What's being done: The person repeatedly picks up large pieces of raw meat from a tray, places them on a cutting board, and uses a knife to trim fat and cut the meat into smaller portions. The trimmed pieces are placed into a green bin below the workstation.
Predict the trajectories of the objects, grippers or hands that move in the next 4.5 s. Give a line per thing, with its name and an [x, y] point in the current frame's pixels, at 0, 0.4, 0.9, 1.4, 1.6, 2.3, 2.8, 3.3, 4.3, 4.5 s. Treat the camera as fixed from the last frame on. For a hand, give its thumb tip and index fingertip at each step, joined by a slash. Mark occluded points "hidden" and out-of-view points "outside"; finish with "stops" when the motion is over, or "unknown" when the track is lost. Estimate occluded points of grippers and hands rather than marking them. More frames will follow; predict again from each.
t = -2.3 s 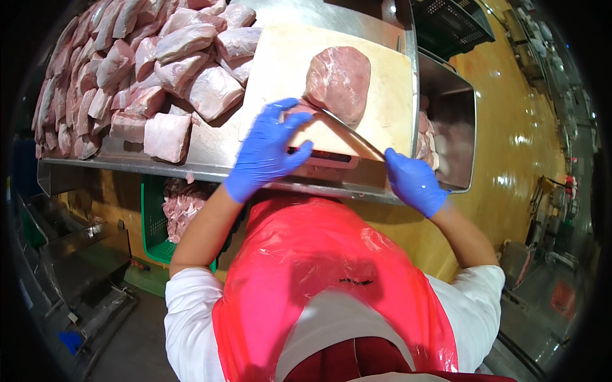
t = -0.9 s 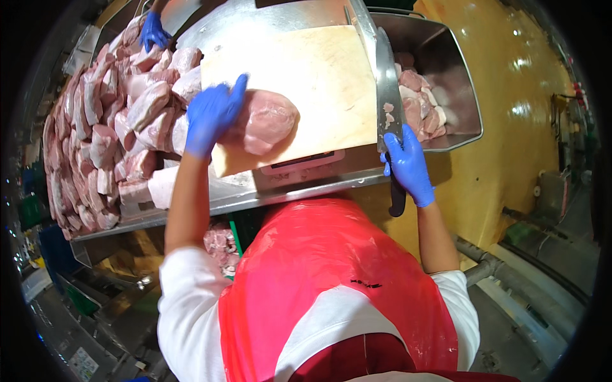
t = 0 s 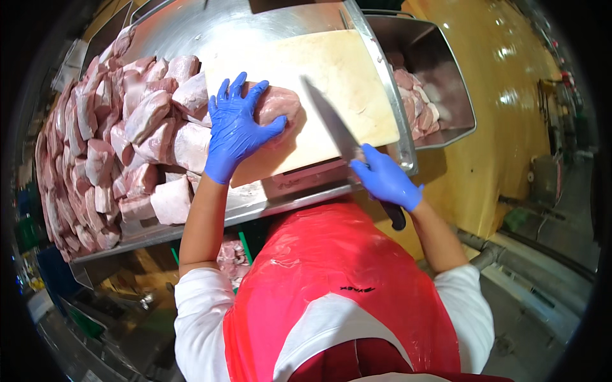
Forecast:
large black-handled knife: [346, 143] [312, 120] [292, 115] [470, 99] [456, 77] [305, 68] [348, 88] [325, 146] [261, 122] [311, 101]
oval piece of raw pork: [268, 115] [235, 111] [264, 112] [401, 54] hidden hidden hidden hidden hidden hidden
square piece of raw pork: [172, 201] [172, 201] [172, 201] [172, 201] [175, 191] [289, 109] [294, 95] stops
thin pork trimming: hidden hidden hidden hidden hidden hidden hidden hidden [270, 167] [208, 236]
left hand: [282, 123]/[268, 87] [237, 94]/[280, 81] [220, 171]/[203, 153] [235, 143]/[218, 131] [189, 195]/[162, 187] [246, 120]/[250, 101] [282, 118]/[280, 100] [261, 156]/[258, 151] [252, 174]/[240, 178] [212, 244]/[206, 242]
right hand: [352, 149]/[356, 150] [331, 133]/[328, 145] [296, 130]/[297, 134] [464, 88]/[451, 84] [450, 70]/[439, 67] [313, 69]/[308, 74] [348, 114]/[350, 115] [363, 166]/[338, 137] [302, 145]/[272, 115] [330, 114]/[322, 89]

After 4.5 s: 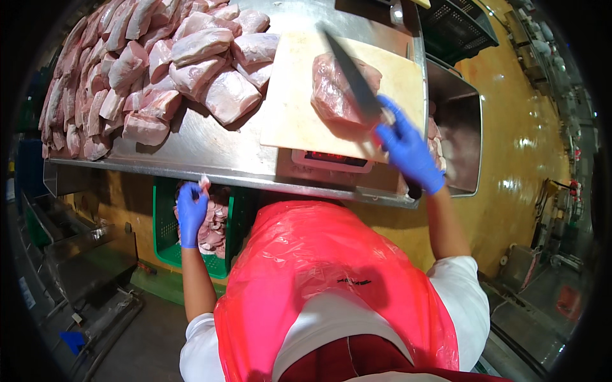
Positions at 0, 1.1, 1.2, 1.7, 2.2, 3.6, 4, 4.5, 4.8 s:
large black-handled knife: [368, 103] [341, 139] [352, 151] [312, 95] [306, 93] [392, 171] [354, 90] [335, 90] [389, 162]
thin pork trimming: hidden [317, 113] [317, 121] [286, 138] [256, 156] hidden hidden hidden hidden
thin pork trimming: hidden hidden hidden hidden hidden hidden [332, 104] [322, 101] [245, 142]
left hand: [204, 194]/[199, 189] [310, 118]/[309, 113] [304, 117]/[302, 111] [310, 127]/[307, 123] [242, 157]/[236, 152] [314, 128]/[313, 121] [323, 109]/[317, 108] [306, 115]/[302, 112] [227, 149]/[220, 153]
right hand: [380, 121]/[381, 98] [358, 168]/[355, 129] [378, 191]/[371, 154] [349, 140]/[331, 101] [326, 118]/[317, 86] [411, 195]/[405, 162] [365, 126]/[371, 88] [362, 141]/[349, 99] [413, 193]/[402, 158]

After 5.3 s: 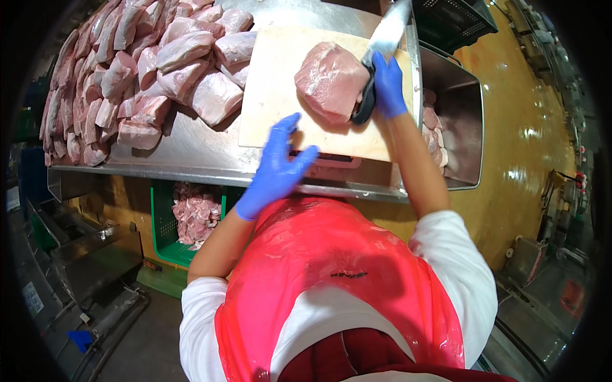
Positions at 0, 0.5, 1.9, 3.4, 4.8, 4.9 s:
large black-handled knife: [381, 48] [368, 102] [363, 148] [389, 158] [320, 95] [320, 96]
left hand: [302, 145]/[288, 116] [318, 90]/[319, 74] [259, 93]/[252, 95] [298, 120]/[292, 107] [254, 122]/[254, 114] [264, 122]/[263, 116]
right hand: [375, 56]/[369, 54] [364, 130]/[364, 125] [400, 191]/[379, 152] [418, 180]/[401, 150] [324, 121]/[335, 83] [324, 124]/[333, 86]

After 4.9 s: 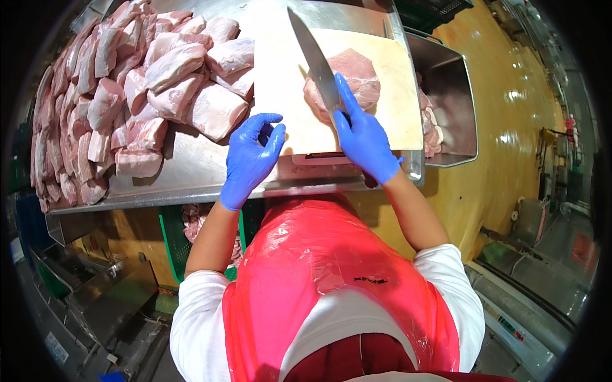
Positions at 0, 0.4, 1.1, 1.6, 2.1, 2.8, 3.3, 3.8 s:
large black-handled knife: [331, 95] [383, 171] [345, 130] [362, 145] [381, 113] [448, 110] [351, 84] [386, 85]
square piece of raw pork: [344, 85] [344, 85] [344, 85] [344, 85] [356, 89] hidden hidden hidden
rectangular piece of raw pork: [216, 112] [216, 112] [216, 112] [216, 112] [216, 112] [221, 105] [250, 94] [337, 92]
thin pork trimming: hidden hidden [320, 121] [277, 123] [199, 193] [199, 193] [199, 193] hidden
left hand: [280, 129]/[277, 123] [303, 122]/[296, 112] [306, 117]/[301, 115] [264, 120]/[252, 125] [328, 89]/[302, 72] [239, 93]/[199, 88] [218, 119]/[232, 98] [200, 206]/[198, 200]
right hand: [339, 122]/[342, 84] [405, 200]/[396, 168] [377, 172]/[359, 134] [399, 188]/[378, 151] [387, 128]/[380, 128] [446, 109]/[439, 104] [355, 93]/[338, 83] [386, 100]/[382, 99]

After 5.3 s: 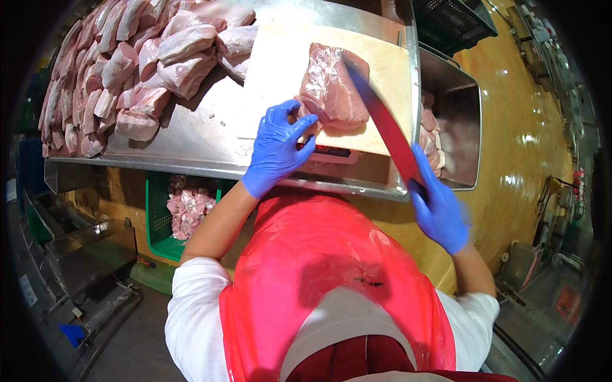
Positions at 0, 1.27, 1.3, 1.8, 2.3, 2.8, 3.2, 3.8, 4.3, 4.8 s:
large black-handled knife: [400, 153] [393, 104] [386, 105] [402, 73] [336, 117] [356, 119] [351, 139] [393, 103] [369, 105] [378, 169]
rectangular piece of raw pork: [335, 87] [335, 87] [335, 87] [342, 86] [346, 79] stops
left hand: [301, 130]/[303, 115] [224, 141]/[218, 124] [252, 121]/[248, 99] [310, 99]/[302, 76] [308, 115]/[308, 107] [300, 115]/[301, 108] [284, 100]/[283, 97] [248, 114]/[243, 100] [278, 105]/[279, 93] [300, 105]/[299, 95]
right hand: [409, 182]/[405, 143] [384, 116]/[384, 120] [376, 113]/[376, 116] [391, 77]/[387, 81] [353, 146]/[348, 105] [363, 148]/[368, 103] [391, 191]/[367, 147] [389, 103]/[386, 105] [370, 124]/[373, 108] [392, 193]/[391, 156]

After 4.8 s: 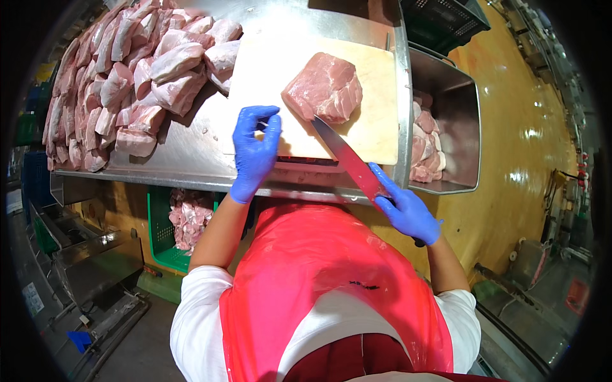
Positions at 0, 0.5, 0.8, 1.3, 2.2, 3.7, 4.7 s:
large black-handled knife: [363, 177] [314, 95] [322, 138] [304, 86] [311, 121] [402, 151] [329, 47]
rectangular piece of raw pork: [324, 90] [324, 90] [324, 90] [324, 90] [324, 90] [329, 89] [308, 91]
thin pork trimming: hidden hidden [292, 104] [290, 99] [272, 125] hidden hidden
left hand: [279, 118]/[278, 109] [297, 110]/[290, 108] [284, 107]/[278, 104] [287, 107]/[282, 99] [248, 136]/[242, 130] [298, 57]/[301, 40] [175, 203]/[164, 190]
right hand: [379, 200]/[376, 162] [319, 114]/[329, 77] [343, 177]/[341, 135] [306, 101]/[321, 67] [346, 159]/[324, 119] [428, 173]/[428, 168] [333, 68]/[334, 69]

